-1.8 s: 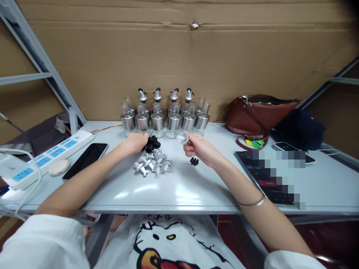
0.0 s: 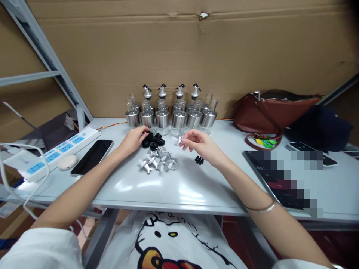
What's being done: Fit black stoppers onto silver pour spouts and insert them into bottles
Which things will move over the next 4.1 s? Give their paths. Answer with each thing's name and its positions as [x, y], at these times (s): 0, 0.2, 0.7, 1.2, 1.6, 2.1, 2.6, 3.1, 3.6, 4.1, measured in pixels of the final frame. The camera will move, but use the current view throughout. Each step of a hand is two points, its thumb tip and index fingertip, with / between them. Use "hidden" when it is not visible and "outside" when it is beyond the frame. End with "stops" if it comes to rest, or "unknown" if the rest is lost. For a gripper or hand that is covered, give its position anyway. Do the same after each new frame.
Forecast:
silver pour spout: [178, 140] [178, 140] [178, 141] [178, 140] [178, 140] [179, 142] [179, 143] [180, 147] [174, 157] hidden
black round stopper: hidden hidden hidden [153, 133] [143, 128] [141, 135] stops
left hand: [148, 133]/[150, 132] [149, 133]/[151, 132] [148, 135]/[150, 134] [152, 139]/[158, 138] [141, 125]/[144, 125] [138, 133]/[141, 133] [137, 134]/[141, 135] [161, 148]/[163, 138] [168, 178]/[175, 152] [167, 179]/[170, 161]
right hand: [180, 139]/[186, 140] [180, 140]/[186, 141] [179, 140]/[186, 141] [179, 140]/[186, 141] [180, 139]/[186, 140] [180, 139]/[187, 140] [180, 139]/[187, 141] [181, 147]/[188, 150] [176, 163]/[176, 165] [175, 168]/[171, 162]

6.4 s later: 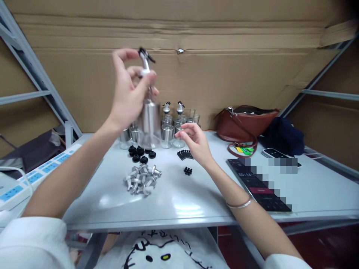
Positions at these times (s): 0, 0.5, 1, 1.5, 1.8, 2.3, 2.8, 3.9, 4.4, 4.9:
glass bottle with steel sleeve: hidden [174, 194] [174, 196] [173, 191] [173, 193] [173, 195] [179, 194] [137, 107] [137, 114] [138, 120]
silver pour spout with black stopper: hidden [183, 158] [178, 170] [175, 166] [176, 167] [177, 168] [197, 133] [201, 134] [186, 137] [184, 138]
black spout lever: hidden [187, 146] [181, 160] [178, 156] [178, 157] [182, 159] [199, 124] [212, 132] [193, 134] [191, 134]
right hand: [180, 133]/[181, 129] [202, 159]/[177, 153] [189, 175]/[168, 156] [184, 172]/[165, 163] [183, 174]/[163, 162] [181, 182]/[165, 165] [207, 135]/[185, 138] [197, 138]/[200, 128] [180, 141]/[185, 134] [177, 143]/[183, 135]

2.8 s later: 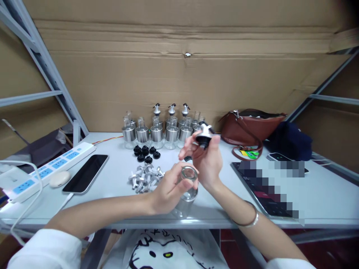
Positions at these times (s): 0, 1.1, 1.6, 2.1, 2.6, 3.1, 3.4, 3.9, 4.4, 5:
glass bottle with steel sleeve: [185, 194] [143, 108] [143, 115] [143, 121] [144, 123] stops
silver pour spout with black stopper: [204, 135] [209, 136] [193, 138] [191, 140] [189, 141] [182, 154] [172, 161] [173, 162] stops
black spout lever: [206, 126] [219, 134] [200, 136] [198, 136] [195, 136] [178, 142] [164, 157] [165, 156] [167, 156] [170, 156]
left hand: [190, 180]/[197, 176] [141, 83]/[136, 83] unknown
right hand: [215, 137]/[192, 140] [204, 140]/[207, 130] [187, 143]/[192, 135] [184, 144]/[190, 137] [183, 146]/[187, 138] [172, 156]/[176, 152] [170, 166]/[168, 163] [170, 168]/[170, 164] [171, 167]/[173, 165] [171, 165]/[176, 166]

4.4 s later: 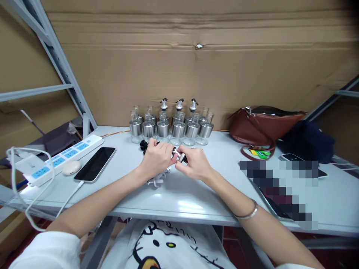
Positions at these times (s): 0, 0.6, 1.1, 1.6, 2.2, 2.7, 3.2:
silver pour spout with black stopper: [181, 157] [181, 158] [183, 160] [184, 160] [182, 161] [179, 164] [186, 148]
left hand: [176, 152]/[171, 152] [175, 153]/[170, 156] [176, 154]/[172, 159] [177, 155]/[173, 160] [182, 162]/[171, 155] [173, 155]/[172, 158] [170, 147]/[169, 160]
right hand: [177, 161]/[179, 160] [177, 160]/[182, 161] [179, 160]/[183, 161] [180, 161]/[186, 163] [177, 166]/[181, 163] [173, 161]/[177, 165] [185, 152]/[180, 149]

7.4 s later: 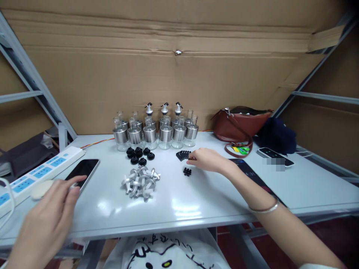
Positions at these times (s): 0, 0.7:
right hand: [188, 162]/[195, 167] [191, 152]/[196, 155]

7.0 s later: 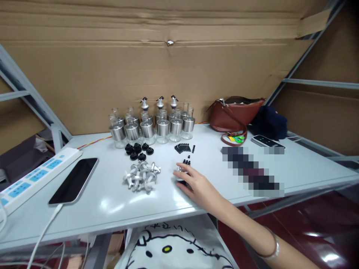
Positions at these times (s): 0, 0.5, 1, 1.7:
silver pour spout with black stopper: [181, 176] [179, 174] [176, 177] [164, 139]
right hand: [179, 181]/[173, 174] [180, 180]/[172, 176] [178, 184]/[170, 180] [160, 145]/[167, 139]

